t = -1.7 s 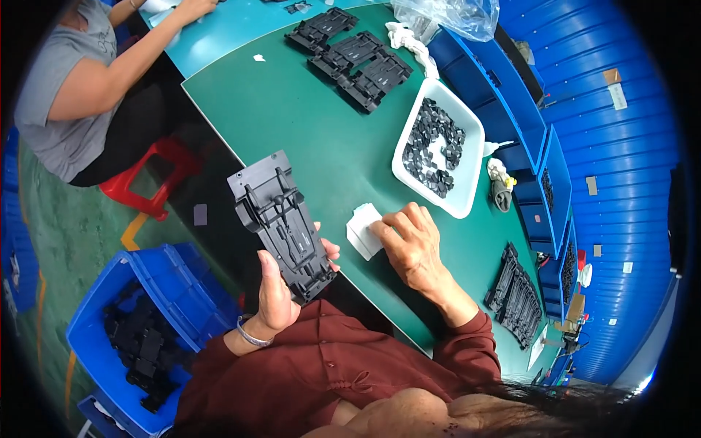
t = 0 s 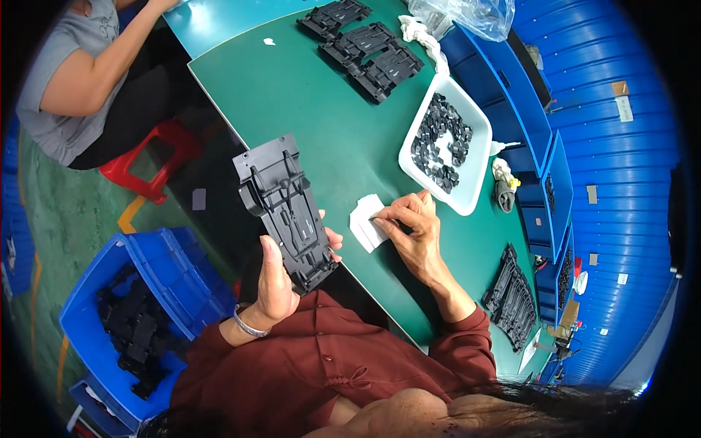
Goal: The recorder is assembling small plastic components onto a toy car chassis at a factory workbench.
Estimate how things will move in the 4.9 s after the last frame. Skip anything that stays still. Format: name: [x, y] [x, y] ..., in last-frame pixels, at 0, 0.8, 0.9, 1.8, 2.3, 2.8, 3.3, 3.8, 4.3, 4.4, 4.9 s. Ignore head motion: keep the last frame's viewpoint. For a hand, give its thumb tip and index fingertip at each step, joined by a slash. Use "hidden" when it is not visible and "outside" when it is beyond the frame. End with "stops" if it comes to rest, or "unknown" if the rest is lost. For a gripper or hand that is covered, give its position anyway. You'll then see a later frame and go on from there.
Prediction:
black toy car chassis: [287, 214] [287, 215] [287, 215] [285, 218] [285, 221] [285, 224] [317, 231] [341, 238] stops
small thin black plastic part: [373, 218] hidden hidden [401, 223] [391, 229] [395, 219] [386, 253] [347, 301] [373, 286] stops
right hand: [379, 224]/[379, 217] [387, 230]/[379, 218] [387, 232]/[382, 219] [408, 228]/[409, 222] [400, 235]/[399, 232] [402, 219]/[406, 218] [391, 256]/[394, 252] [356, 300]/[360, 297] [381, 289]/[387, 290] [384, 282]/[390, 280] [384, 289]/[388, 284]

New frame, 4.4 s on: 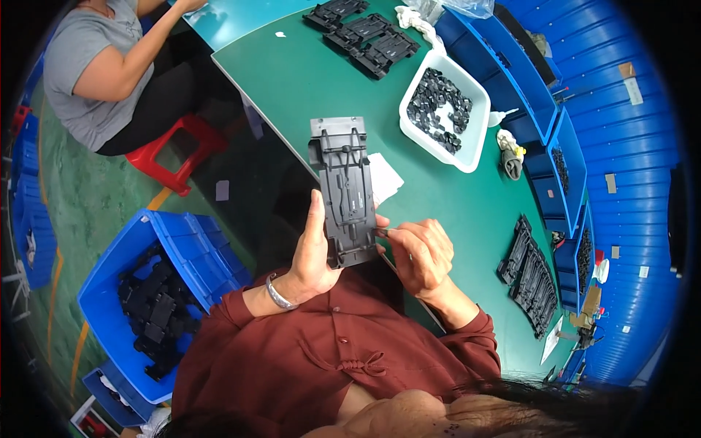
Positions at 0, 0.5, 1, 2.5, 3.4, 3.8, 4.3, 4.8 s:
black toy car chassis: [345, 192] [348, 192] [350, 192] [354, 196] stops
small thin black plastic part: [382, 229] [381, 232] [381, 231] [378, 236] [377, 243] stops
left hand: [309, 192]/[370, 196] [310, 198]/[372, 203] [312, 199]/[370, 202] [319, 205]/[374, 212] [317, 205]/[372, 209] [319, 203]/[373, 209] [312, 203]/[365, 206] [311, 205]/[370, 210]
right hand: [391, 236]/[394, 228] [391, 243]/[393, 232] [390, 244]/[392, 231] [386, 236]/[388, 232] [381, 235]/[384, 234] [380, 236]/[383, 235] [377, 237]/[380, 236] [382, 243]/[386, 237]

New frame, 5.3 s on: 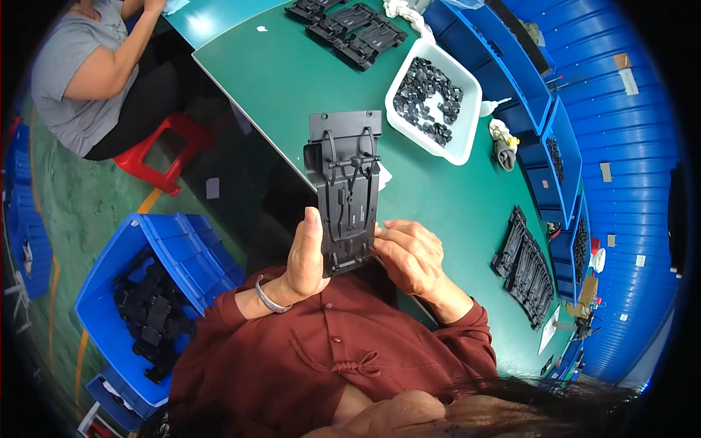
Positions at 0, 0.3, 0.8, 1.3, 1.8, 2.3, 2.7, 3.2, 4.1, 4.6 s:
black toy car chassis: [347, 195] [349, 195] [349, 196] [349, 197] [346, 195] [344, 195] [343, 195] [334, 192] [298, 200] [305, 205]
small thin black plastic part: [370, 245] [371, 246] [369, 247] [367, 246] [366, 244] [365, 242] [364, 241] [360, 235] [385, 187] [347, 200]
left hand: [304, 205]/[366, 211] [298, 208]/[365, 211] [300, 209]/[363, 214] [303, 208]/[362, 213] [304, 205]/[360, 206] [303, 202]/[358, 205] [302, 200]/[356, 203] [296, 196]/[350, 199] [262, 187]/[325, 194] [269, 192]/[331, 199]
right hand: [377, 240]/[381, 237] [377, 238]/[380, 237] [378, 238]/[378, 237] [372, 239]/[376, 239] [372, 238]/[376, 235] [373, 237]/[374, 232] [372, 238]/[373, 231] [367, 232]/[370, 227] [393, 197]/[386, 185] [355, 203]/[347, 198]

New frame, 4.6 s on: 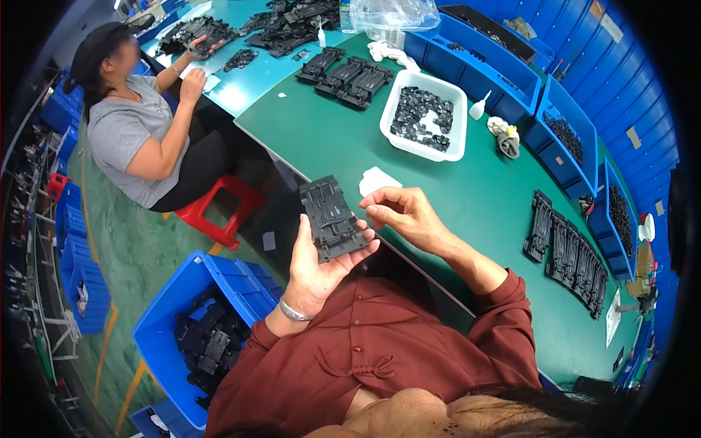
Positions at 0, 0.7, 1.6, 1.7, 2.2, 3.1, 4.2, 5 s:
small thin black plastic part: [364, 208] [356, 223] [367, 238] [369, 240] [371, 242] [368, 247] [361, 227] [390, 192]
left hand: [303, 213]/[351, 210] [297, 214]/[348, 212] [313, 229]/[359, 221] [315, 227]/[358, 219] [315, 223]/[357, 216] [316, 226]/[360, 225] [299, 215]/[348, 210] [297, 215]/[348, 213]
right hand: [369, 208]/[364, 208] [366, 226]/[359, 215] [376, 237]/[373, 230] [377, 236]/[374, 231] [379, 241]/[375, 231] [378, 247]/[372, 237] [371, 236]/[365, 219] [396, 197]/[396, 192]

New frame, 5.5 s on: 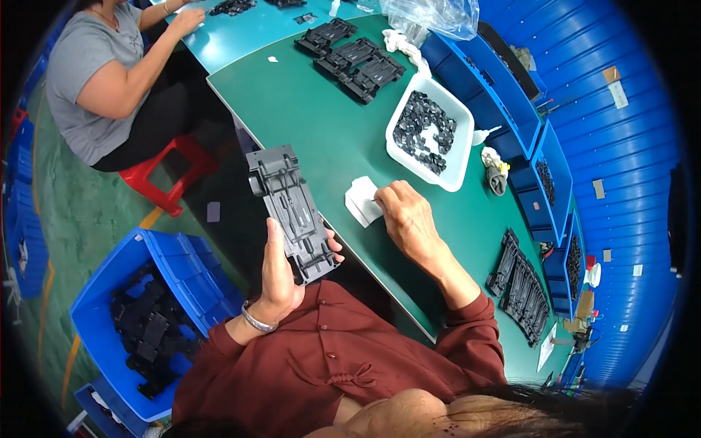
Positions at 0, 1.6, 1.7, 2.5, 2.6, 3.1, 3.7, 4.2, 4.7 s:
black toy car chassis: [291, 214] [313, 217] [313, 217] [319, 218] [320, 218] [321, 219] [320, 220] [323, 221] [328, 222]
small thin black plastic part: [375, 199] [355, 257] stops
left hand: [264, 218]/[318, 220] [287, 233]/[342, 228] [287, 233]/[342, 228] [294, 241]/[350, 240] [296, 243]/[351, 239] [298, 246]/[347, 237] [295, 243]/[348, 238] [298, 242]/[348, 243] [304, 245]/[347, 244]
right hand: [387, 206]/[383, 199] [367, 264]/[368, 255] [367, 264]/[368, 255] [367, 266]/[368, 256] [367, 266]/[368, 256] [364, 264]/[365, 254] [363, 259]/[363, 253] stops

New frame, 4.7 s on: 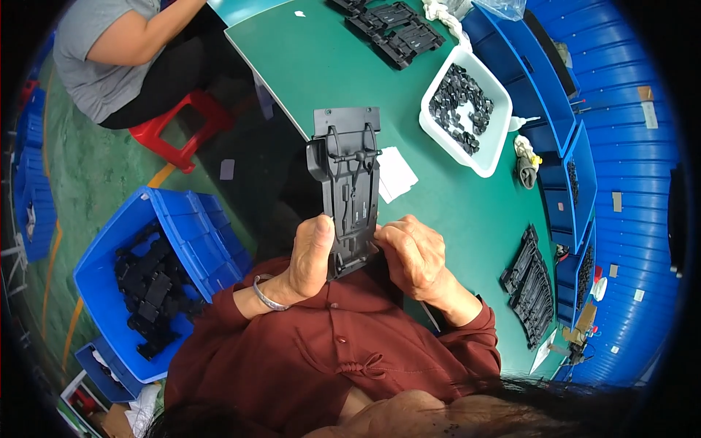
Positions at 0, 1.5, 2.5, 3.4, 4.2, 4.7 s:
black toy car chassis: [349, 194] [350, 196] [351, 197] [340, 196] [329, 199] [332, 202]
small thin black plastic part: [372, 239] [371, 239] [369, 239] [365, 235] [372, 215] [362, 226]
left hand: [321, 218]/[367, 218] [321, 210]/[368, 218] [323, 209]/[365, 217] [309, 198]/[360, 202] [291, 186]/[355, 202] [295, 193]/[352, 198]
right hand: [383, 234]/[384, 232] [388, 240]/[380, 235] [384, 244]/[378, 234] [376, 243]/[375, 230] [385, 215]/[378, 210] [371, 228]/[371, 221]

